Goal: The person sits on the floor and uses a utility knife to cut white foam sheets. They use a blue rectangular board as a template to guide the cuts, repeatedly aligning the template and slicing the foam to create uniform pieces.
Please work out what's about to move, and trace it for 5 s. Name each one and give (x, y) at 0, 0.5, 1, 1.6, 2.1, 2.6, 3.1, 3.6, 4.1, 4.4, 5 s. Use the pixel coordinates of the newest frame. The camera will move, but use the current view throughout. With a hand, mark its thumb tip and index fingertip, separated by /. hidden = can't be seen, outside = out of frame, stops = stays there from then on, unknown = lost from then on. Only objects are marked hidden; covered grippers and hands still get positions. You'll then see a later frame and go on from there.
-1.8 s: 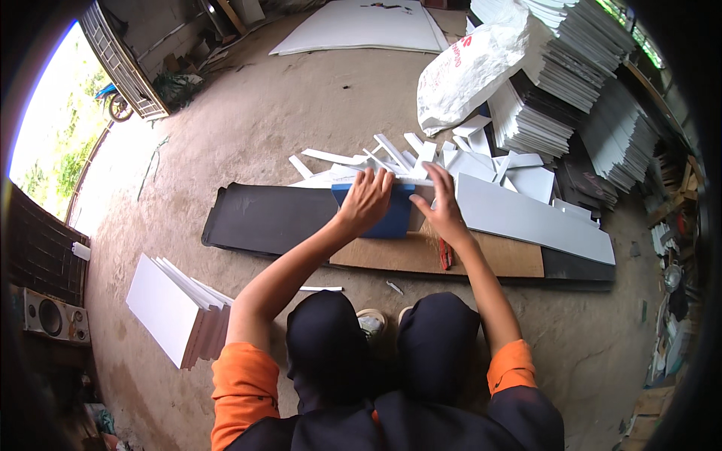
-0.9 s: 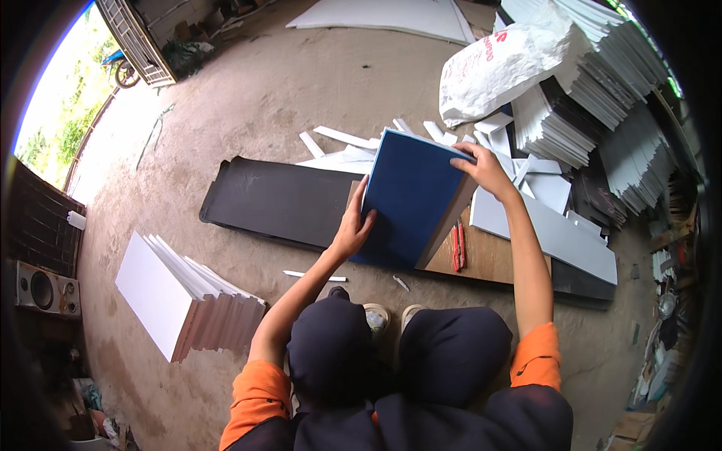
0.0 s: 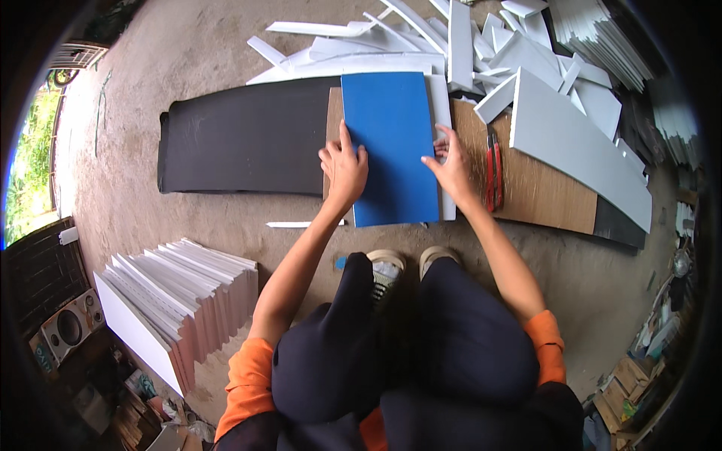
blue rectangular template board: (390, 149) (389, 148) (392, 150) (390, 138) (388, 132) (388, 135) (386, 136) (383, 131) (387, 132) (388, 124) (388, 125)
red utility knife: (494, 171) (494, 171) (494, 171) (484, 154) (427, 80) (418, 80) (415, 76) (433, 140) (433, 132) (432, 118) (455, 187)
rectangular white foam piece: (440, 124) (417, 134) (441, 140) (491, 166) (511, 146) stops
left hand: (360, 151)/(340, 124) (370, 232)/(346, 164) (373, 233)/(352, 167) (410, 219)/(421, 162) (414, 200)/(414, 146) (413, 193)/(412, 128) (413, 187)/(411, 124) (411, 182)/(407, 125) (419, 204)/(418, 161) (428, 190)/(422, 147) (425, 188)/(420, 146)
right hand: (424, 160)/(438, 128) (423, 157)/(436, 125) (425, 158)/(436, 129) (480, 162)/(500, 141) (426, 86)/(435, 87) (421, 83)/(429, 83) (414, 79)/(420, 82) (437, 149)/(439, 149) (433, 138)/(437, 141) (433, 125)/(437, 126) (459, 196)/(461, 196)

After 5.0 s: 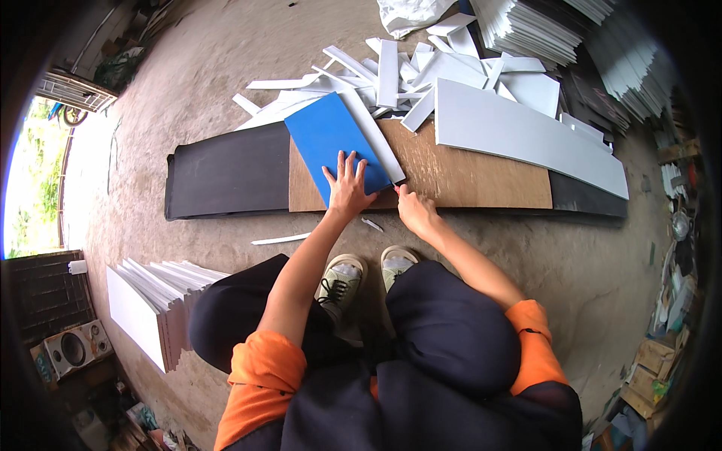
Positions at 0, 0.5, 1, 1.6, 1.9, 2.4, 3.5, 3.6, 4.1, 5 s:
blue rectangular template board: (335, 149) (332, 147) (332, 147) (331, 146) (330, 147) (331, 148) (285, 154) (281, 157) (259, 168) (259, 168)
red utility knife: (398, 189) (397, 164) (345, 103) (355, 120) (383, 166) (404, 203) (402, 110) (403, 110) (435, 100) (432, 100)
rectangular white foam piece: (373, 135) (373, 135) (373, 135) (373, 135) (373, 135) (373, 135) (330, 128) (329, 130) (259, 187) (317, 181)
left hand: (374, 195)/(363, 161) (364, 175)/(345, 150) (362, 176)/(343, 135) (365, 173)/(343, 133) (366, 171)/(343, 132) (365, 168)/(341, 132) (330, 166)/(319, 149) (326, 166)/(314, 149) (309, 65)/(292, 43) (352, 81)/(348, 60)
right hand: (403, 196)/(407, 197) (405, 171)/(409, 170) (346, 109)/(354, 108) (359, 122)/(365, 128) (390, 174)/(393, 173) (409, 210)/(414, 206) (386, 128)/(398, 115) (389, 126)/(401, 113) (416, 114)/(424, 100) (427, 109)/(441, 106)

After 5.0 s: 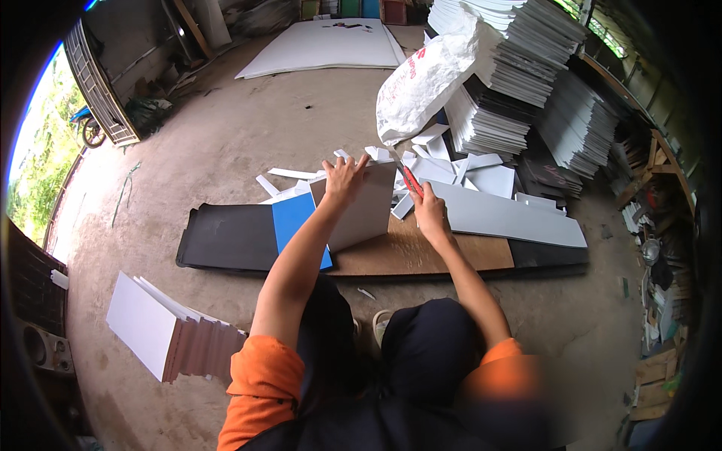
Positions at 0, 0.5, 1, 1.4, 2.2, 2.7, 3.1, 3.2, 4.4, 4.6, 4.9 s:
red utility knife: (413, 184) (389, 183) (388, 185) (382, 185) (380, 180) (381, 180) (381, 183) (382, 182) (383, 192) (382, 196) (379, 197)
rectangular white foam piece: (361, 207) (365, 206) (363, 204) (358, 201) (362, 192) (354, 190) (358, 190) (359, 190) (360, 192) (357, 190) (357, 186)
left hand: (360, 174)/(359, 158) (366, 169)/(361, 162) (366, 166)/(362, 161) (366, 167)/(361, 161) (362, 169)/(361, 160) (357, 169)/(359, 158) (368, 174)/(361, 167) (369, 174)/(362, 165) (380, 177)/(367, 170) stops
right hand: (409, 192)/(418, 191) (392, 201)/(399, 198) (391, 202)/(399, 196) (385, 202)/(392, 198) (379, 192)/(387, 188) (382, 190)/(391, 191) (387, 190)/(391, 193) (387, 192)/(391, 194) (390, 203)/(392, 204) (390, 207)/(391, 207) (383, 207)/(385, 210)

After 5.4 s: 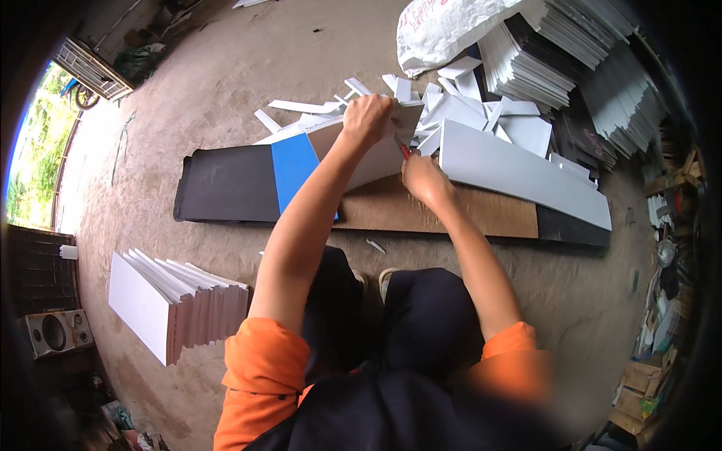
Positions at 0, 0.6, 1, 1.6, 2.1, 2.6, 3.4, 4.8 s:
red utility knife: (405, 152) (408, 214) (428, 195) (418, 192) (414, 188) (402, 172) (408, 168) hidden
rectangular white foam piece: (370, 157) (370, 147) (361, 152) (366, 157) (368, 159) (352, 152) (334, 148) (122, 305)
narrow white foam strip: hidden (406, 135) (402, 126) (391, 137) (391, 134) (389, 116) stops
left hand: (396, 125)/(384, 116) (397, 117)/(382, 107) (397, 110)/(388, 99) (398, 120)/(398, 106) (394, 124)/(398, 106) (381, 122)/(388, 98) (345, 106)/(342, 87) (149, 348)/(139, 343)
right hand: (405, 162)/(412, 170) (411, 222)/(417, 222) (428, 204)/(435, 204) (423, 204)/(428, 197) (419, 198)/(424, 193) (406, 180)/(412, 178) (410, 174)/(415, 169) (140, 290)/(129, 255)

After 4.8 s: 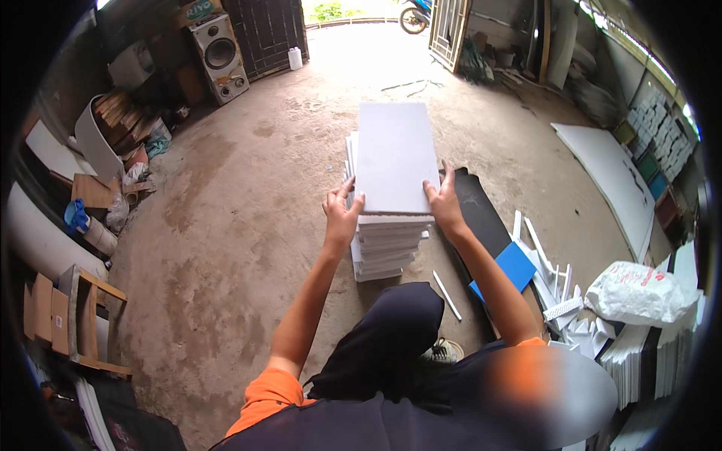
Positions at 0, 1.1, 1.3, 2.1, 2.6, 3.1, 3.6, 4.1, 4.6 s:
red utility knife: hidden (532, 348) (532, 343) (566, 387) (571, 429) (539, 428) (546, 429) (549, 398) (537, 370)
rectangular white foam piece: (396, 158) (388, 171) stops
long white foam sheet: (560, 423) (560, 423) (560, 423) (560, 423) (560, 423) (560, 423) (549, 426) (533, 385) (537, 379)
left hand: (364, 196)/(352, 179) (508, 324)/(512, 320) (520, 320)/(523, 318) (575, 376)/(569, 381) (593, 409)/(588, 413) (558, 371)/(556, 362) (551, 371)/(551, 359) (508, 304)/(505, 298) (501, 317)/(504, 296)
right hand: (425, 181)/(445, 162) (518, 359)/(531, 358) (520, 355)/(535, 351) (563, 389)/(548, 391) (566, 427)/(564, 421) (534, 427)/(530, 429) (540, 429)/(537, 427) (545, 399)/(542, 398) (525, 380)/(534, 381)

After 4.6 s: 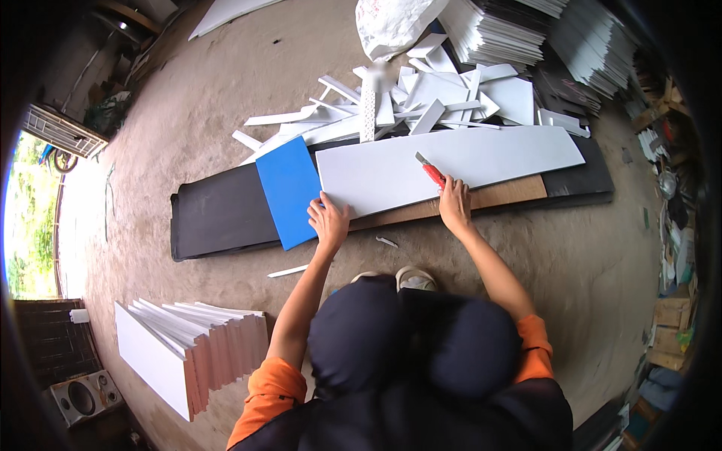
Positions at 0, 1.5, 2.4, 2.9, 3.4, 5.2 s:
blue rectangular template board: (290, 192) (380, 182) (389, 183) (388, 185) (390, 186) (384, 182)
red utility knife: (434, 174) (475, 157) (481, 166) stops
left hand: (345, 206)/(320, 193) (311, 168)/(311, 173) (335, 198)/(326, 180) (335, 200)/(326, 181) (333, 201)/(325, 182) (363, 211)/(332, 179)
right hand: (442, 190)/(449, 177) (480, 168)/(480, 151) (444, 174)/(447, 152) (444, 175)/(445, 155) (442, 177)/(444, 156) (438, 171)/(441, 160)

